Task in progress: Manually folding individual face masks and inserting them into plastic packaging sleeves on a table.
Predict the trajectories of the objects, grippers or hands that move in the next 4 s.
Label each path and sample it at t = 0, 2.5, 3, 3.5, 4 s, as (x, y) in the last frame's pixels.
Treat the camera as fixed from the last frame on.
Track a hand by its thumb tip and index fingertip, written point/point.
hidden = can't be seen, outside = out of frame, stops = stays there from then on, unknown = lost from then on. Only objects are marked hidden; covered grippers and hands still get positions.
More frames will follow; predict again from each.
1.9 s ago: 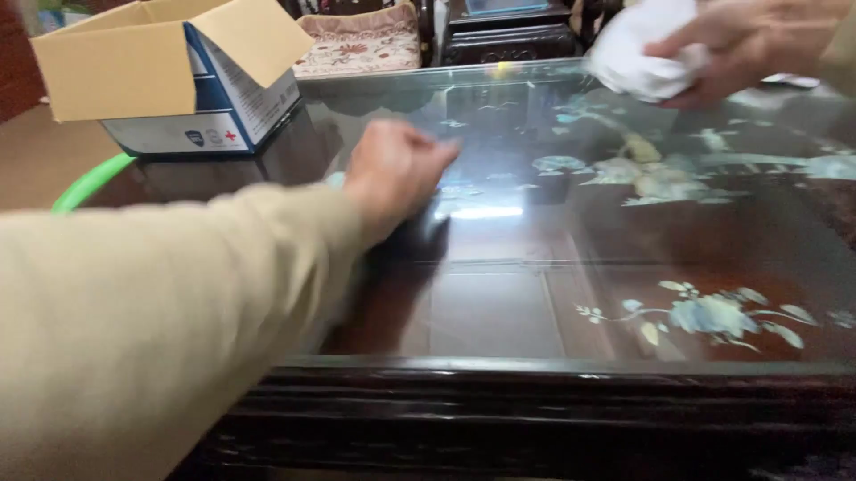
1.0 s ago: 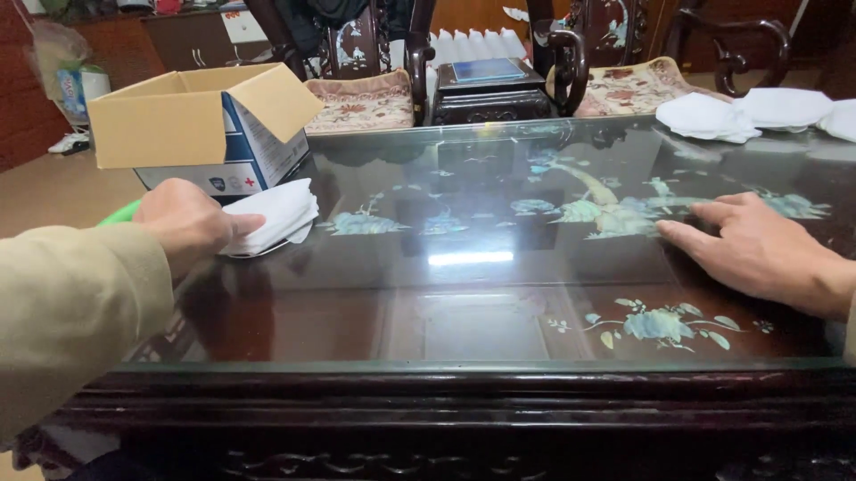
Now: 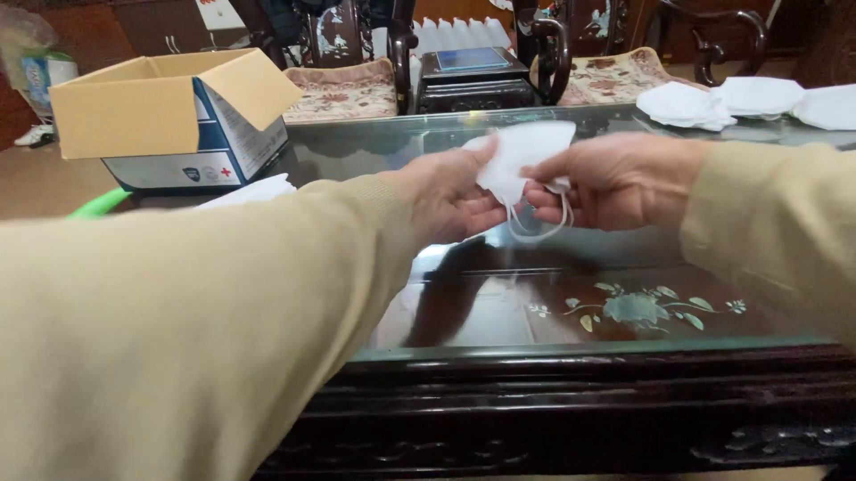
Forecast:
blue and white plastic pouch: hidden hidden hidden (799, 108) (636, 182)
white face mask: (524, 158) (505, 193) stops
left hand: (493, 148)/(491, 164) (498, 185)/(489, 193) (500, 185)/(491, 194) (498, 185)/(490, 193) (498, 193)/(500, 184)

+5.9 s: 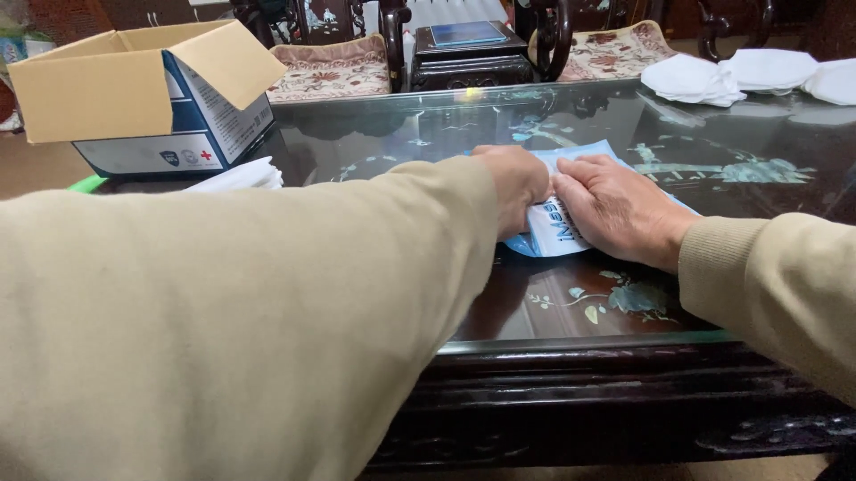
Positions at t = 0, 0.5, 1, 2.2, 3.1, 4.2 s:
blue and white plastic pouch: (588, 200) (617, 185) (676, 180) hidden (712, 143) (687, 168)
white face mask: hidden hidden hidden (487, 121) (503, 154) (494, 183)
left hand: (493, 170)/(481, 191) (431, 206)/(456, 193) (395, 155)/(394, 147) (452, 80)/(461, 120) (477, 181)/(482, 187) (481, 178)/(477, 170)
right hand: (556, 173)/(568, 209) (613, 182)/(627, 204) (672, 169)/(699, 204) (499, 127)/(497, 138) (519, 154)/(505, 168) (660, 175)/(668, 198)

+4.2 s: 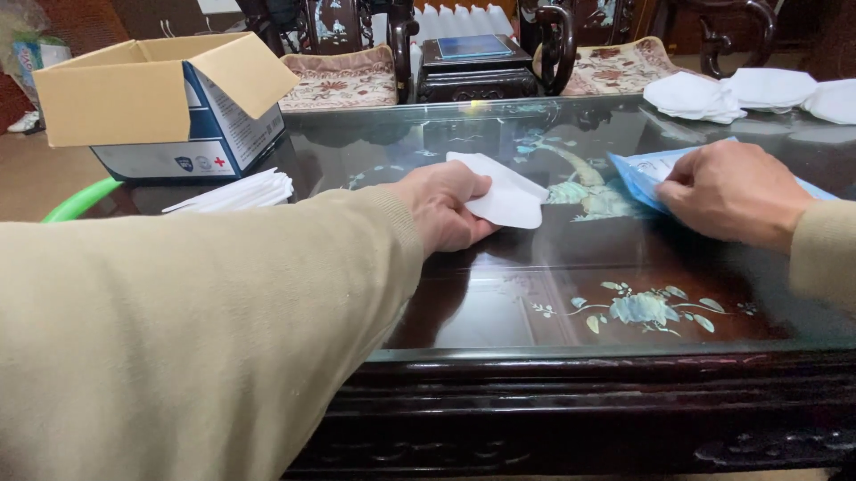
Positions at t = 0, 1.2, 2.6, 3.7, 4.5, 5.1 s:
blue and white plastic pouch: (689, 180) (609, 202) (601, 193) (694, 188) stops
white face mask: hidden hidden hidden (234, 192) (219, 180) (252, 48)
left hand: (487, 186)/(484, 178) (543, 212)/(544, 212) (446, 202)/(463, 207) (224, 165)/(212, 163) (210, 213)/(183, 196) (231, 61)/(229, 64)
right hand: (662, 187)/(670, 209) (581, 181)/(567, 163) (591, 195)/(602, 177) (694, 174)/(710, 207) (693, 176)/(711, 208) (690, 120)/(717, 113)

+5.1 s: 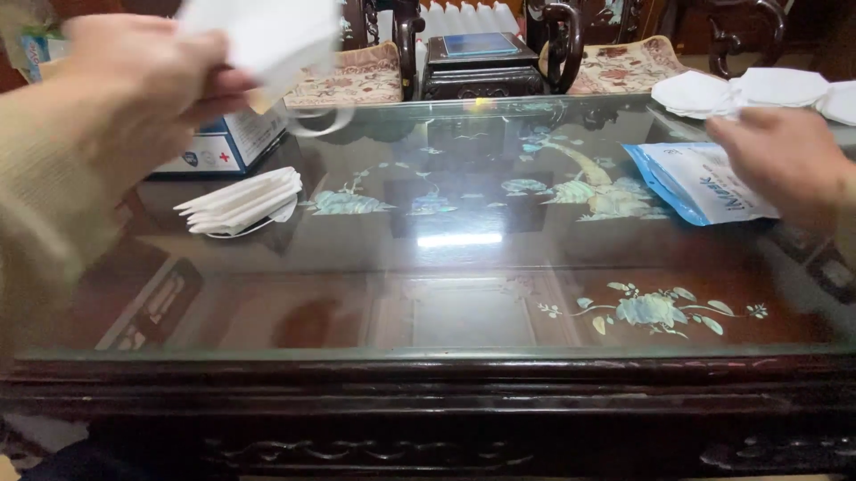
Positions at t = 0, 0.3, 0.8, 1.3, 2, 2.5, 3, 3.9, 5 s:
blue and white plastic pouch: (709, 180) (709, 180) (709, 180) (709, 180) (691, 179) (695, 168) (590, 168) (590, 192) (581, 186)
white face mask: (261, 37) (505, 108) (508, 146) (511, 163) (505, 182) (507, 182) (541, 177) hidden hidden
left hand: (239, 50)/(237, 53) (465, 109)/(468, 126) (502, 177)/(501, 187) (466, 156)/(499, 170) (492, 180)/(500, 174) (491, 178)/(501, 172) (530, 174)/(533, 173) (510, 192)/(531, 198) (462, 190)/(464, 194)
right hand: (701, 116)/(729, 109) (536, 100)/(522, 100) (520, 178)/(515, 184) (531, 166)/(528, 171) (653, 178)/(697, 170) (679, 175)/(697, 209) (593, 151)/(588, 172) (577, 162)/(569, 151) (572, 184)/(574, 186)

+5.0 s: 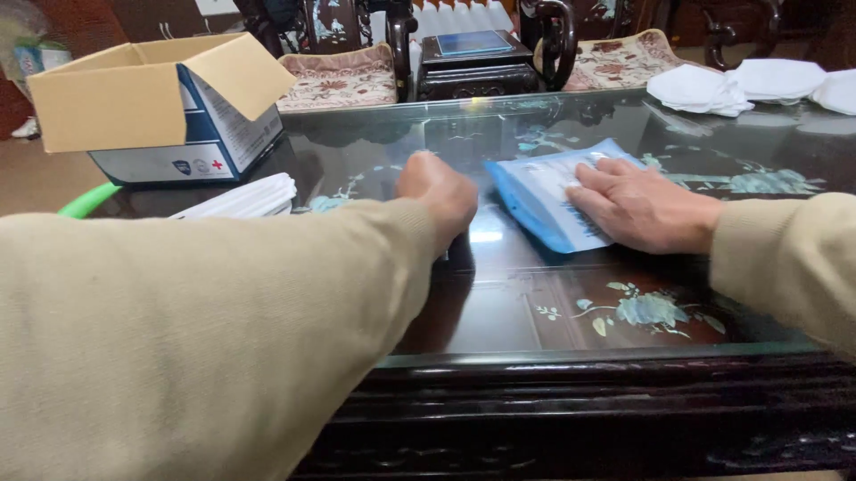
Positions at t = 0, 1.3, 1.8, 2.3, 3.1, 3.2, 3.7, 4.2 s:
blue and white plastic pouch: (572, 195) (676, 164) (676, 164) (676, 164) (676, 164) (676, 164) (676, 164) (664, 179)
white face mask: (243, 195) (231, 194) (234, 93) (511, 156) (507, 158) (509, 161) (495, 186) (499, 189)
left hand: (456, 195)/(458, 199) (206, 217)/(172, 201) (200, 97)/(206, 104) (491, 160)/(485, 176) (486, 180)/(494, 188) (482, 180)/(488, 188) (475, 168)/(475, 172) (477, 182)/(482, 176)
right hand: (566, 186)/(569, 188) (695, 169)/(692, 179) (691, 125)/(734, 118) (503, 167)/(509, 178) (525, 169)/(510, 175) (525, 164)/(509, 173) (523, 165)/(535, 167) (648, 182)/(677, 171)

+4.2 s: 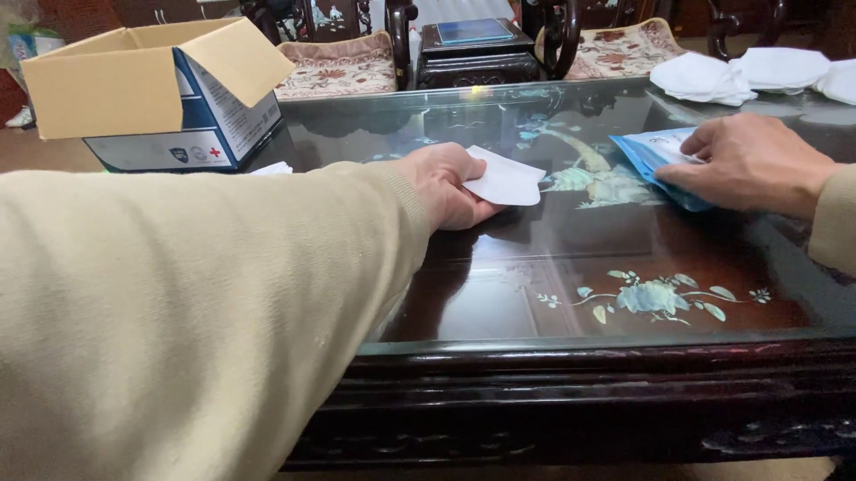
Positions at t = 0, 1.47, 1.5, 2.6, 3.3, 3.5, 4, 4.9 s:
blue and white plastic pouch: (679, 164) (600, 185) (600, 185) (586, 188) (689, 167) stops
white face mask: hidden hidden hidden hidden (234, 185) (234, 185) (230, 169) (221, 138)
left hand: (483, 170)/(487, 164) (548, 180)/(549, 183) (536, 193)/(539, 192) (497, 206)/(501, 198) (425, 189)/(421, 170) (427, 187)/(419, 167) (343, 148)/(341, 137) (205, 144)/(197, 137)
right hand: (656, 171)/(685, 160) (588, 149)/(577, 136) (588, 149)/(582, 133) (565, 166)/(559, 150) (693, 158)/(717, 186) (699, 155)/(713, 175) (702, 154)/(703, 155) (711, 127)/(749, 106)

